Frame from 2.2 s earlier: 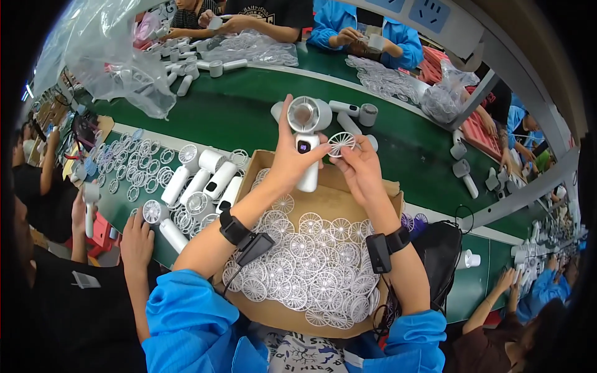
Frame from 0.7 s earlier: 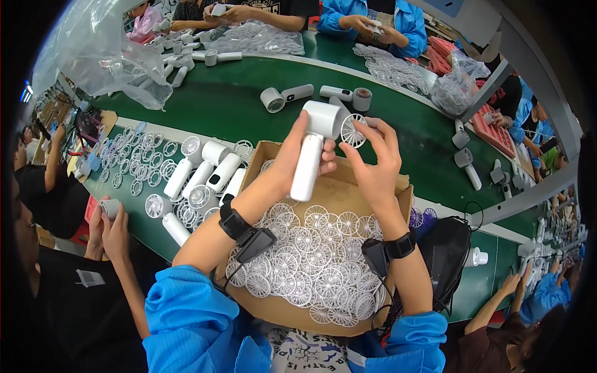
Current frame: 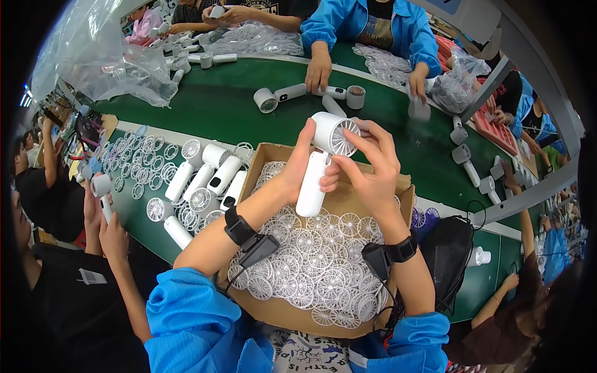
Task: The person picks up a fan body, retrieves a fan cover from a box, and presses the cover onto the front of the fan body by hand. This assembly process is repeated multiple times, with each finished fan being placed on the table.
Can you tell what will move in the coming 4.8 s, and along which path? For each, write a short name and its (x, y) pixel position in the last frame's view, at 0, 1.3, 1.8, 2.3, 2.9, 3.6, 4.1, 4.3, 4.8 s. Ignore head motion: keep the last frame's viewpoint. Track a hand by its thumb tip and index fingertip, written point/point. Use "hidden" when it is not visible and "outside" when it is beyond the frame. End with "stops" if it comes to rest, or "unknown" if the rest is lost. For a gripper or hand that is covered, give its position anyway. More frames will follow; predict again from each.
white handheld fan: (322, 160) (329, 160) (329, 158) (329, 128) stops
white handheld fan: (465, 164) (465, 164) (465, 164) (465, 164) (465, 164) (465, 164) (447, 151) (435, 146) (308, 113)
white spoked fan cover: (344, 137) (347, 138) (348, 137) (337, 102) (310, 122) stops
white spoked fan cover: hidden hidden hidden hidden (299, 209) (346, 146) (368, 138) (371, 140) (364, 111)
left hand: (303, 117)/(335, 161) (335, 136)/(341, 121) (349, 155)/(343, 118) (315, 121)/(314, 108) (305, 120)/(288, 105) (339, 109)/(329, 97) (365, 144)/(363, 148) (364, 147)/(365, 149) (359, 116)/(360, 120)
right hand: (338, 158)/(348, 132) (352, 138)/(350, 115) (354, 138)/(349, 116) (322, 154)/(317, 148) (309, 219)/(293, 204) (345, 145)/(345, 132) (446, 161)/(452, 152) (441, 151)/(443, 145) (355, 119)/(359, 106)

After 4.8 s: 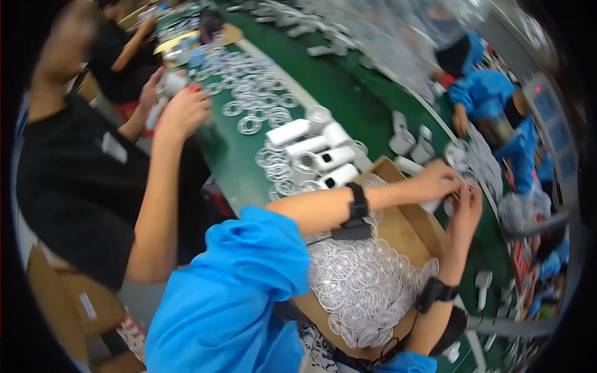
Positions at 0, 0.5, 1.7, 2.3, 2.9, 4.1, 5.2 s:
white handheld fan: (456, 168) (450, 165) (450, 183) (452, 185) (455, 195) (457, 196) (414, 160)
white handheld fan: (483, 287) (483, 287) (483, 287) (483, 287) (483, 287) (483, 287) (444, 188)
white spoked fan cover: (464, 185) (477, 189) (472, 187) (477, 189) (470, 187) (463, 191) (414, 162)
left hand: (461, 187)/(457, 189) (451, 183)/(449, 176) (435, 201)/(438, 192) (433, 205)/(434, 196) (443, 221)/(446, 215) (458, 215)/(472, 187) (451, 195)/(451, 194)
right hand: (455, 186)/(461, 178) (459, 192)/(472, 184) (447, 191)/(461, 180) (448, 194)/(461, 182) (461, 195)/(486, 184) (477, 202)/(475, 192) (472, 204)/(464, 203)

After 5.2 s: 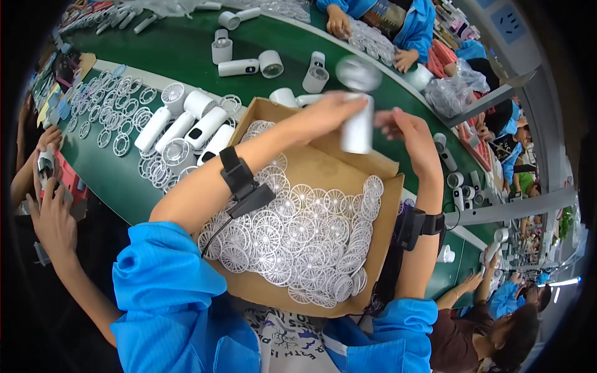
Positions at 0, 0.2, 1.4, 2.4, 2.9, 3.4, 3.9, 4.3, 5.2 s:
white handheld fan: (357, 103) (327, 91) (347, 98) (346, 124) (347, 127) (366, 129) (354, 119) (350, 65) (350, 65)
white handheld fan: hidden hidden (472, 158) (472, 158) (472, 158) (472, 158) (472, 158) (445, 156) (373, 105)
white spoked fan cover: hidden hidden (377, 113) (362, 109) (361, 110) (371, 109) (348, 95) (339, 83) hidden
left hand: (365, 109)/(366, 106) (350, 87)/(343, 76) (364, 113)/(347, 45) (346, 124)/(346, 73) (346, 125)/(346, 78) (363, 129)/(371, 87) (351, 111)/(348, 82) (339, 104)/(341, 95) (351, 104)/(344, 81)
right hand: (397, 110)/(386, 111) (316, 189)/(316, 170) (371, 119)/(379, 110) (352, 127)/(367, 110) (352, 127)/(366, 111) (364, 121)/(374, 100) (376, 116)/(369, 104) (432, 177)/(438, 174) (312, 181)/(306, 164)

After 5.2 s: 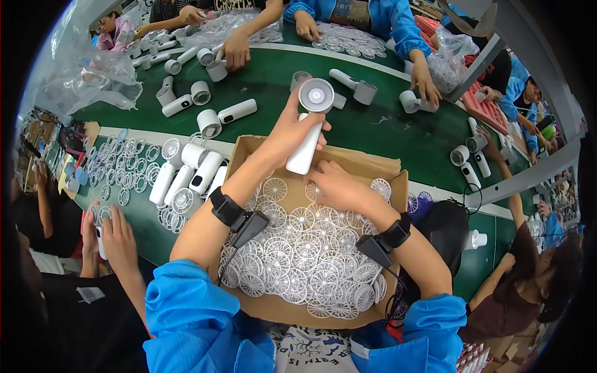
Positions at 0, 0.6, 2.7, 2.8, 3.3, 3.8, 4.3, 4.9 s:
white handheld fan: (310, 124) (322, 120) (330, 143) (332, 146) (309, 127) (296, 120) (265, 104) (265, 104)
white handheld fan: (465, 166) (465, 166) (465, 166) (465, 166) (465, 166) (432, 148) (263, 172) (278, 148)
white spoked fan cover: (315, 191) (349, 123) (342, 115) (345, 122) (310, 94) (283, 115) hidden hidden
left hand: (324, 116)/(314, 94) (342, 128)/(308, 70) (340, 134)/(337, 100) (338, 132)/(338, 100) (318, 106)/(309, 83) (331, 121)/(331, 110) (326, 107)/(324, 106) (313, 107)/(288, 89)
right hand: (316, 198)/(306, 183) (349, 122)/(350, 110) (344, 126)/(343, 105) (350, 124)/(345, 105) (377, 109)/(376, 98) (430, 141)/(436, 142) (307, 248)/(298, 229) (304, 208)/(295, 192)

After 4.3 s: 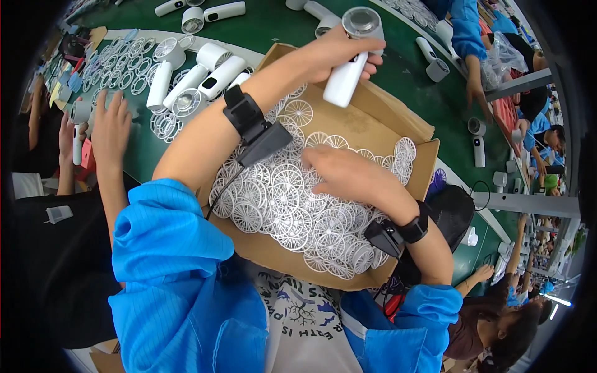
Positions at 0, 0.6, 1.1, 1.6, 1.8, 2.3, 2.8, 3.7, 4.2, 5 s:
white handheld fan: (353, 56) (367, 39) (488, 40) (457, 35) (439, 32) (422, 35) (411, 75) (397, 78) (390, 76) (384, 83)
white spoked fan cover: hidden (327, 130) (406, 77) (402, 78) (400, 77) (403, 80) (408, 69) (405, 74) (403, 77) (406, 89)
left hand: (383, 45)/(376, 45) (368, 40)/(340, 17) (405, 76)/outside (399, 70)/outside (395, 66)/outside (398, 63)/(385, 2) (376, 31)/(401, 86) (374, 35)/(400, 89) (372, 32)/(397, 91) (373, 35)/(403, 92)
right hand: (315, 188)/(309, 164) (328, 141)/(322, 121) (407, 77)/(408, 66) (413, 80)/(407, 67) (428, 81)/(402, 65) (426, 84)/(400, 66) (397, 85)/(416, 68) (393, 90)/(409, 76) (389, 93)/(408, 79) (382, 99)/(412, 84)

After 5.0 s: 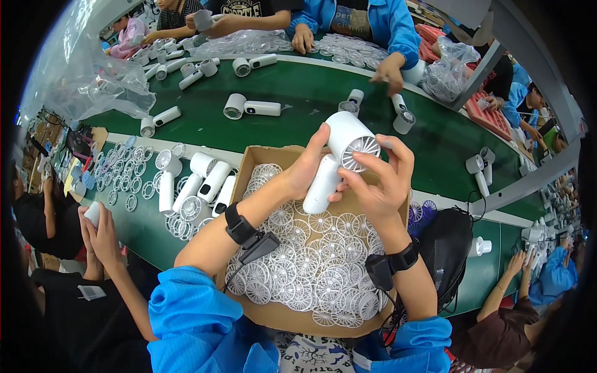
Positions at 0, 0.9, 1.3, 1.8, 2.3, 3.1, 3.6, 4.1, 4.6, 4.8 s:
white handheld fan: (334, 161) (335, 156) (329, 159) (269, 119) stops
white handheld fan: (488, 165) (488, 165) (488, 165) (476, 151) (469, 139) (296, 125) (316, 125) (309, 122) (312, 134) (330, 142)
white spoked fan cover: (360, 153) (355, 134) (348, 137) (247, 121) stops
white spoked fan cover: hidden hidden hidden hidden hidden (309, 207) (342, 131) (347, 130) (349, 120) (346, 120)
left hand: (317, 119)/(363, 154) (338, 125)/(349, 131) (338, 134)/(344, 117) (326, 149)/(330, 140) (355, 147)/(359, 139) (324, 121)/(305, 99) (328, 130)/(300, 80) (335, 132)/(306, 79) (331, 132)/(311, 91) (342, 144)/(328, 102)
right hand: (339, 173)/(356, 154) (350, 144)/(359, 116) (365, 134)/(359, 124) (471, 154)/(478, 159) (463, 148)/(464, 139) (308, 211)/(304, 194) (345, 135)/(348, 126) (349, 134)/(344, 118) (344, 137)/(348, 117) (342, 138)/(347, 119)

